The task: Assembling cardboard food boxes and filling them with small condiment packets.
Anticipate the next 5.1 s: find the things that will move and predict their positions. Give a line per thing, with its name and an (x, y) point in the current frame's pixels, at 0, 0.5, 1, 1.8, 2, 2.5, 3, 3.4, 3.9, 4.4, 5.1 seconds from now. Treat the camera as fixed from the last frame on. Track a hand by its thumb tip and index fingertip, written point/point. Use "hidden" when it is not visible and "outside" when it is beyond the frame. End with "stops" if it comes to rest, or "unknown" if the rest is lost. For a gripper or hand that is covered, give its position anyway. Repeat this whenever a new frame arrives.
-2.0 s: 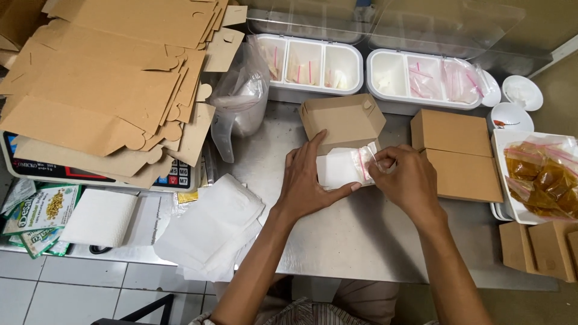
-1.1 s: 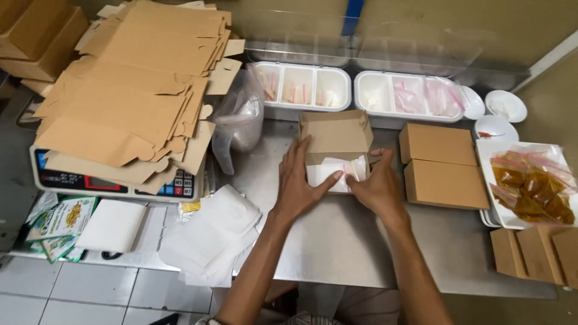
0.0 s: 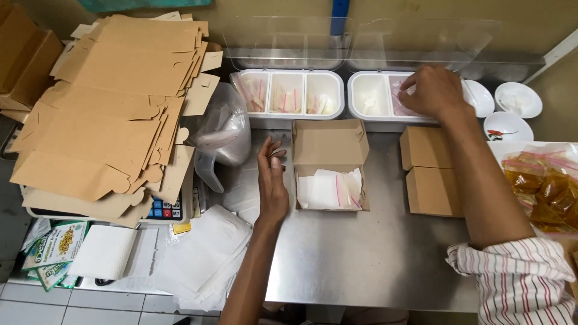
small zip packet of white powder: hidden (419, 86) (368, 126) (329, 186) (311, 191) stops
small clear zip packet with pink seal: hidden hidden hidden hidden hidden hidden hidden hidden (425, 93) (425, 82) (407, 88)
left hand: (273, 160)/(268, 138) (272, 160)/(273, 140) (299, 167)/(283, 141) (289, 175)/(287, 140) (286, 179)/(288, 140) (289, 182)/(289, 140) (301, 187)/(295, 142) (299, 185)/(297, 143) stops
right hand: (405, 96)/(404, 89) (415, 84)/(408, 84) (382, 111)/(368, 94) (324, 166)/(318, 178) (312, 174)/(304, 180) (328, 183)/(312, 184) (365, 139)/(348, 131) (412, 106)/(416, 103) (422, 90)/(421, 90) (429, 79)/(425, 84) (403, 98)/(407, 77)

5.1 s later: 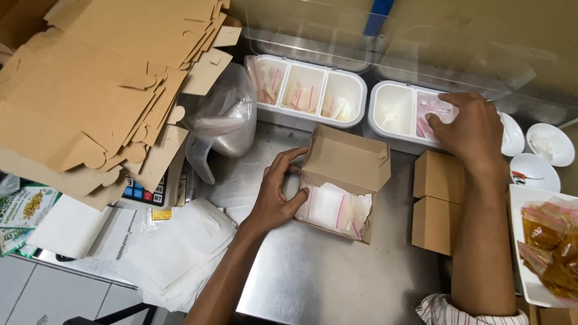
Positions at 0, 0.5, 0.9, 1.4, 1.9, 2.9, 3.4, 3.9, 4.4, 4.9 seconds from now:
small clear zip packet with pink seal: (438, 109) (447, 100) (446, 114) (349, 176) (320, 208) (324, 206) (316, 210) (312, 212) (305, 206) (305, 208)
left hand: (303, 192)/(307, 151) (305, 198)/(308, 156) (302, 199)/(314, 158) stops
right hand: (431, 119)/(440, 97) (465, 100)/(458, 93) (437, 119)/(436, 117) (351, 187)/(341, 181) (329, 209)/(325, 210) (332, 214)/(328, 209) (326, 210)/(321, 211) (331, 232)/(323, 210) (306, 219)/(320, 214) (316, 220)/(321, 214)

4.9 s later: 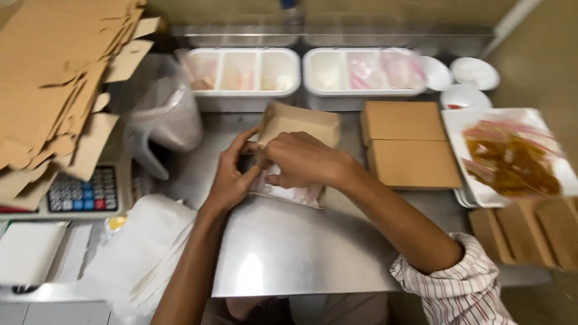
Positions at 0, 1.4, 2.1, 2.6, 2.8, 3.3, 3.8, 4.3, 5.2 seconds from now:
zip packet of amber oil: hidden (451, 130) (279, 150) (309, 140) (319, 133) (321, 138) (325, 143) (323, 139) (319, 139)
left hand: (257, 168)/(259, 126) (250, 157)/(238, 131) (271, 165)/(265, 146) (296, 139)/(294, 130) (303, 132)/(300, 123) (293, 129)/(309, 128) (307, 143)/(310, 140) (311, 150)/(307, 135) (296, 131)/(302, 133)
right hand: (273, 181)/(277, 174) (498, 118)/(479, 123) (296, 134)/(289, 132) (323, 131)/(318, 129) (330, 125)/(326, 121) (338, 116)/(330, 113) (335, 116)/(329, 110) (334, 117)/(329, 112) (329, 118)/(325, 114)

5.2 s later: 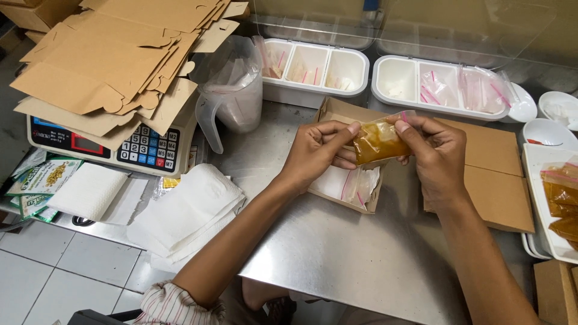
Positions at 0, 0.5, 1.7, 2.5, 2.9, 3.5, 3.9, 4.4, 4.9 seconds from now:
brown cardboard food box: (349, 161) (349, 161) (349, 161) (343, 154) (346, 156) (356, 157) (360, 153) (349, 144) (344, 142)
zip packet of amber oil: (381, 141) (380, 139) (347, 175) (335, 181) (337, 167) (332, 178) (334, 183) (362, 148) (362, 148)
left hand: (359, 128)/(364, 132) (368, 151)/(362, 132) (339, 162)/(339, 159) (333, 124)/(327, 107) (325, 115)/(301, 98) (324, 114)/(314, 100) (331, 114)/(324, 97) (302, 103)/(314, 85) (298, 111)/(311, 84)
right hand: (397, 121)/(392, 117) (399, 121)/(394, 118) (358, 160)/(363, 158) (340, 181)/(347, 161) (356, 155)/(355, 136) (350, 164)/(347, 150) (338, 170)/(340, 174) (348, 169)/(335, 166) (390, 139)/(402, 100)

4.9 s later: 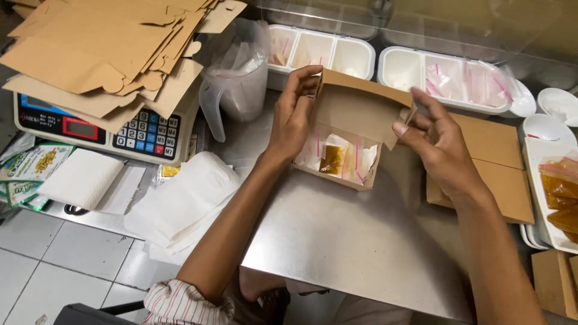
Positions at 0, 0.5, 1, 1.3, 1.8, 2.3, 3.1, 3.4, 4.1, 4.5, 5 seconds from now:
brown cardboard food box: (350, 131) (382, 109) (383, 115) (380, 116) (371, 120) (373, 119) (366, 120) (360, 120) (354, 140) (351, 146) (353, 145)
left hand: (305, 98)/(320, 70) (352, 118)/(322, 80) (398, 183)/(313, 102) (379, 170)/(321, 94) (388, 166)/(348, 121) (388, 171)/(354, 125) (382, 160)/(350, 119) (377, 155)/(349, 120) (340, 111)/(322, 80) (356, 120)/(347, 98) (350, 123)/(342, 101)
right hand: (398, 128)/(411, 89) (419, 106)/(419, 108) (399, 125)/(419, 114) (406, 128)/(416, 117) (395, 138)/(397, 114) (401, 133)/(405, 118) (386, 142)/(386, 127) (382, 151)/(383, 117) (372, 174)/(361, 126) (337, 168)/(350, 121) (341, 169)/(347, 133)

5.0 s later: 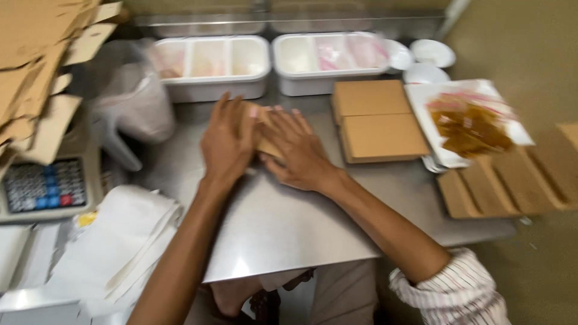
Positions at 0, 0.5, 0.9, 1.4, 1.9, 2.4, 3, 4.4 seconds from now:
brown cardboard food box: (262, 134) (310, 198) (406, 218) (411, 207) (421, 192) (428, 196) (387, 200) hidden
left hand: (254, 115)/(242, 96) (265, 128)/(264, 126) (279, 142)/(280, 135) (287, 150)/(288, 141) (287, 150)/(289, 140) (286, 150)/(287, 139) (290, 257)/(289, 236) (38, 49)/outside
right hand: (262, 159)/(256, 124) (316, 232)/(304, 191) (416, 249)/(399, 208) (361, 225)/(376, 214) (376, 216)/(389, 203) (382, 214)/(394, 201) (321, 218)/(317, 216) (223, 168)/(219, 146)

